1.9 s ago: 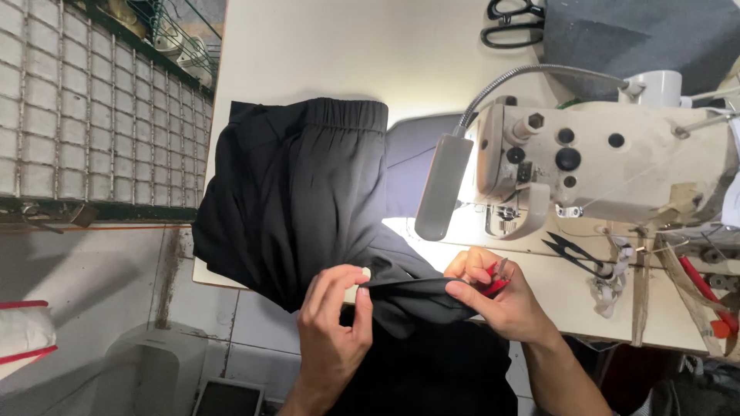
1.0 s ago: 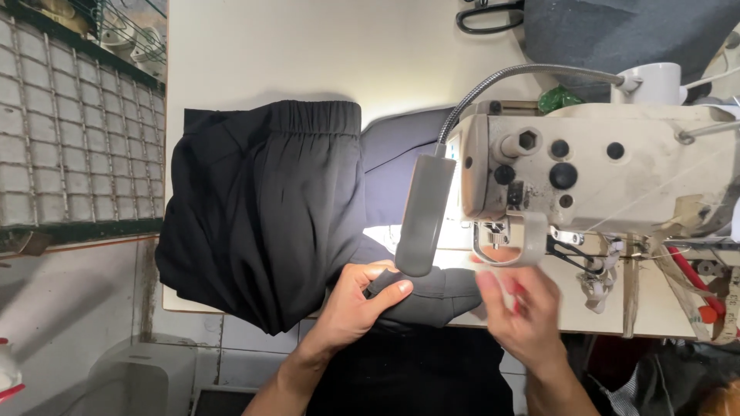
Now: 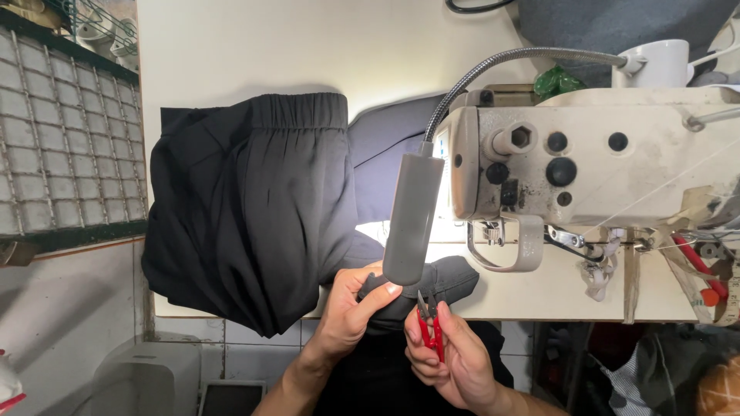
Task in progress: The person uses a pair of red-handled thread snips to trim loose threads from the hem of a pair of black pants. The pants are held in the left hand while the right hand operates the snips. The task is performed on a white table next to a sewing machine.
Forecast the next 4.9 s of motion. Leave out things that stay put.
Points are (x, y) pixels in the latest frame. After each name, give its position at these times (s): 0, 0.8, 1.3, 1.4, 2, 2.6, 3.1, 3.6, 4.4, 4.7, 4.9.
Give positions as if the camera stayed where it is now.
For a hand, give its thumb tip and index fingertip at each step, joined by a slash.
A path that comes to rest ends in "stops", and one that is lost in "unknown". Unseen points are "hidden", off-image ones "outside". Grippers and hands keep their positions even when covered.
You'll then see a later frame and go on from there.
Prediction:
red-handled thread snips: (430, 326) (431, 324) (432, 328) (433, 328) (435, 328) (440, 328) (438, 328) (438, 328) (435, 331) (433, 329) (467, 337)
left hand: (399, 280)/(393, 302) (402, 288)/(385, 308) (406, 292)/(395, 317) (406, 292)/(393, 319) (406, 294)/(397, 319) (403, 288)/(379, 315) (406, 290)/(374, 316) (407, 293)/(387, 322) (408, 292)/(392, 326) (415, 295)/(419, 340) (405, 292)/(384, 315)
right hand: (442, 302)/(417, 341) (441, 303)/(419, 338) (443, 308)/(420, 344) (443, 308)/(422, 345) (444, 309)/(423, 344) (451, 309)/(429, 345) (446, 309)/(425, 344) (444, 307)/(427, 343) (442, 311)/(421, 345) (435, 308)/(422, 344) (481, 324)/(449, 343)

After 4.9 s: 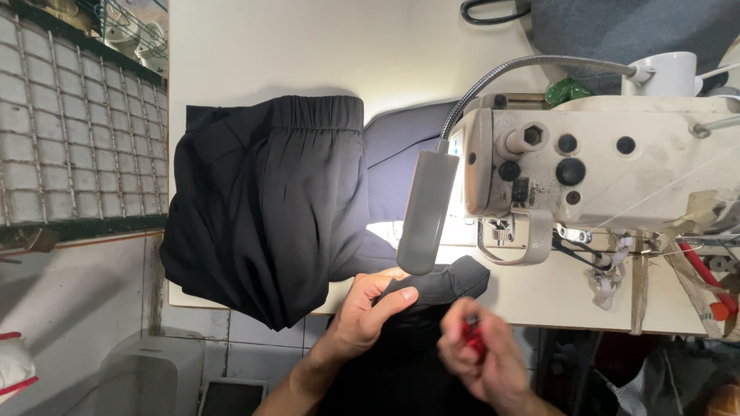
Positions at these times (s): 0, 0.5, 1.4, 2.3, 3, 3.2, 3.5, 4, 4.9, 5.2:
red-handled thread snips: (472, 334) (477, 290) (437, 318) (435, 317) (440, 324) (436, 323) stops
left hand: (413, 288)/(391, 310) (413, 293)/(388, 311) (407, 274)/(403, 296) (410, 275)/(411, 293) (412, 281)/(412, 303) (412, 282)/(409, 309) (411, 283)/(410, 307) (415, 285)/(401, 311) (418, 286)/(417, 328) (413, 289)/(398, 319)
right hand: (486, 321)/(454, 340) (451, 288)/(471, 304) (452, 296)/(418, 327) (449, 297)/(417, 324) (452, 303)/(425, 334) (446, 302)/(418, 333) (447, 303)/(419, 332) (441, 302)/(424, 329) (444, 303)/(416, 331) (444, 304)/(417, 331)

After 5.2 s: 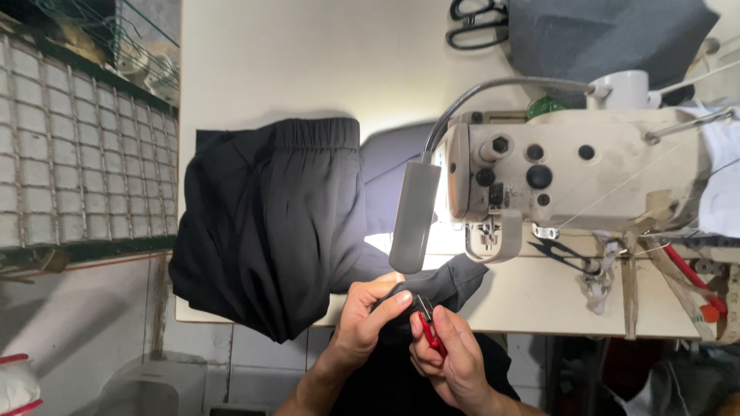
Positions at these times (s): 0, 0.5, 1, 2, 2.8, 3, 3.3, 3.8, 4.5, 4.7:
red-handled thread snips: (429, 327) (506, 321) (461, 332) (484, 281) (481, 254) (482, 259) (480, 257) (491, 263) (461, 338) (425, 332)
black pants: (301, 237) (290, 258) (279, 288) (284, 274) (283, 249) (283, 250) (282, 251) (284, 242) stops
left hand: (408, 292)/(395, 321) (406, 312)/(394, 328) (331, 341)/(350, 322) (391, 304)/(367, 277) (397, 285)/(363, 300) (393, 291)/(372, 307) (389, 277)/(407, 276) (385, 268)/(391, 285) (388, 276)/(351, 300) (388, 275)/(351, 301)
right hand: (439, 308)/(414, 336) (511, 333)/(502, 323) (416, 339)/(456, 343) (439, 296)/(484, 290) (440, 272)/(483, 266) (438, 281)/(483, 269) (439, 281)/(482, 267) (449, 279)/(494, 271) (474, 319)/(457, 339) (432, 304)/(415, 340)

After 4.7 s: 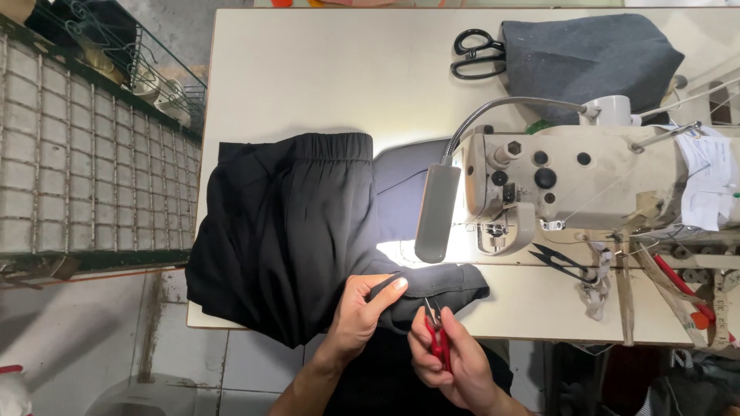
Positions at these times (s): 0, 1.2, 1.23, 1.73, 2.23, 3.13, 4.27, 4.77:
red-handled thread snips: (438, 335) (435, 328) (435, 328) (436, 328) (468, 319) hidden (465, 284) (469, 295)
black pants: (309, 244) (308, 245) (308, 246) (303, 253) (304, 258) (304, 233) (305, 236) (302, 230)
left hand: (405, 278)/(371, 302) (409, 284)/(376, 311) (409, 285)/(376, 311) (414, 287)/(385, 314) (419, 286)/(408, 291) (425, 278)/(402, 288) (424, 281)/(428, 279) (422, 294)/(415, 301)
right hand: (445, 308)/(429, 343) (441, 304)/(423, 340) (441, 304)/(423, 340) (439, 302)/(427, 339) (452, 320)/(449, 325) unknown

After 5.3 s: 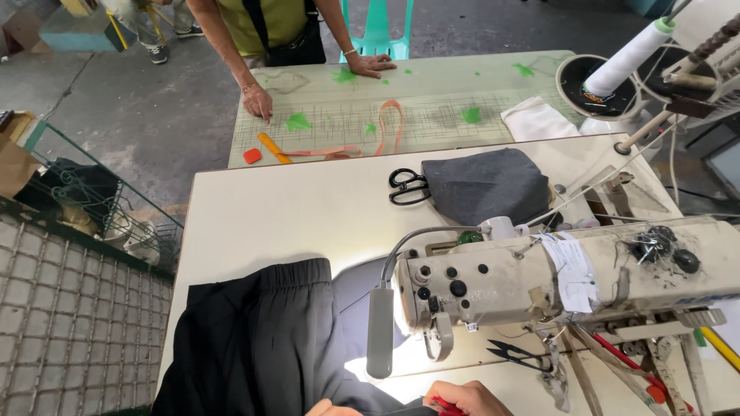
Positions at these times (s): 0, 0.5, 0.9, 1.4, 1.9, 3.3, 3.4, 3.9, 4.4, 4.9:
red-handled thread snips: (446, 407) (444, 402) (448, 389) (437, 377) (430, 376) (433, 370) (433, 371) (434, 371) (436, 374) outside
black pants: (273, 355) (272, 359) (271, 366) (273, 374) (274, 375) (275, 382) (274, 382) (274, 381) (273, 383) (279, 378)
right hand: outside/(436, 415) (420, 402)/(447, 406) (421, 400)/(443, 398) (408, 393)/(428, 391) (405, 397)/(427, 385) (411, 385)/(417, 370) (411, 386)/(419, 370) (411, 386)/(419, 366) (416, 382)/(422, 364) outside

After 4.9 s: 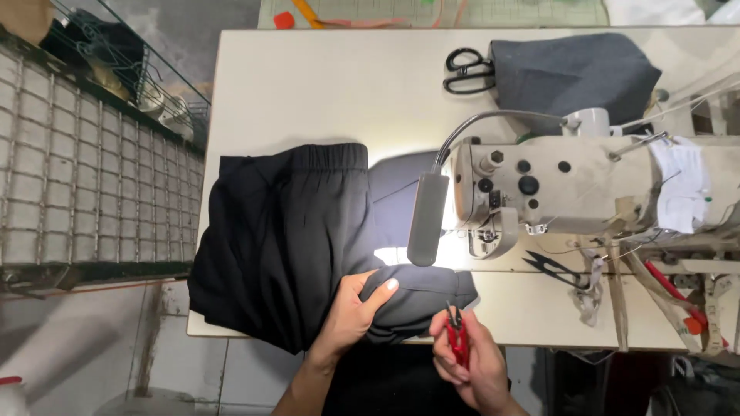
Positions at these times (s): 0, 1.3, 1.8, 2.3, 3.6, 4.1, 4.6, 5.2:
red-handled thread snips: (458, 336) (420, 320) (424, 321) (419, 327) (422, 324) (420, 329) (422, 330) (456, 309)
left hand: (396, 278)/(387, 297) (392, 285)/(369, 304) (394, 285)/(370, 302) (394, 290)/(384, 319) (391, 290)/(376, 309) (391, 293)/(366, 314) (395, 295)/(382, 321) (396, 322)/(387, 329)
right hand: (468, 310)/(433, 330) (428, 296)/(399, 323) (430, 299)/(404, 326) (426, 303)/(400, 331) (427, 303)/(408, 330) (429, 305)/(402, 335) (427, 307)/(406, 335) (430, 309)/(439, 319)

